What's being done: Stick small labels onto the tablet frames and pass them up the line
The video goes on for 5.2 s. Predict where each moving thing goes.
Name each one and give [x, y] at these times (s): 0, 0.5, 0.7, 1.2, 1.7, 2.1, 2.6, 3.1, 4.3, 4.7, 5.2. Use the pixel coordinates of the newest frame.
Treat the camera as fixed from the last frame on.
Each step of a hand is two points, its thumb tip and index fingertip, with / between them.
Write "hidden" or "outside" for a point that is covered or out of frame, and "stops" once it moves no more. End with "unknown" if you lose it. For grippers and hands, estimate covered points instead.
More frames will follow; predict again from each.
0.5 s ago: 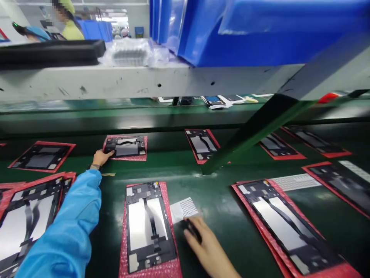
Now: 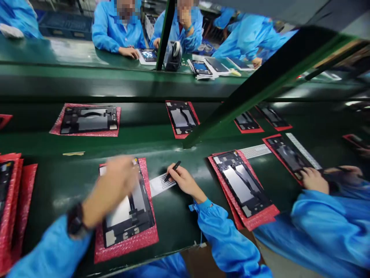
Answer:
black tweezers: [173, 170] [81, 185] [80, 182] [77, 174] [69, 166] [74, 170] [79, 171] [82, 169] [122, 178] [123, 181] [130, 178]
left hand: [143, 195]/[145, 187] [59, 224]/[70, 205] [62, 220]/[72, 203] [67, 222]/[78, 204] [54, 186]/[55, 178] [64, 187]/[64, 179] [69, 186]/[70, 180] [73, 186]/[72, 178] [81, 183]/[83, 175] [82, 183]/[86, 175] [85, 183]/[91, 175]
right hand: [165, 170]/[166, 175] [70, 188]/[78, 189] [70, 184]/[79, 187] [67, 174]/[78, 177] [60, 168]/[68, 170] [65, 172]/[69, 174] [71, 173]/[72, 174] [74, 171]/[76, 173] [116, 180]/[117, 182] [116, 183]/[118, 185] [122, 181]/[126, 183]

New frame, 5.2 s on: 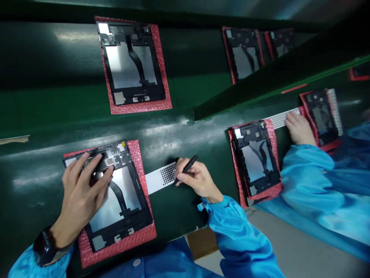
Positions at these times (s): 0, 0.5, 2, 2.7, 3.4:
black tweezers: [186, 168] [186, 172] [160, 137] [228, 162] [240, 155]
left hand: [105, 180]/[116, 168] [161, 207]/[167, 190] [141, 165]/[145, 153] [192, 195]/[200, 178] [194, 189]/[203, 177]
right hand: [175, 175]/[177, 176] [174, 177]/[176, 178] [148, 142]/[150, 144] [217, 165]/[216, 167] [232, 160]/[232, 163]

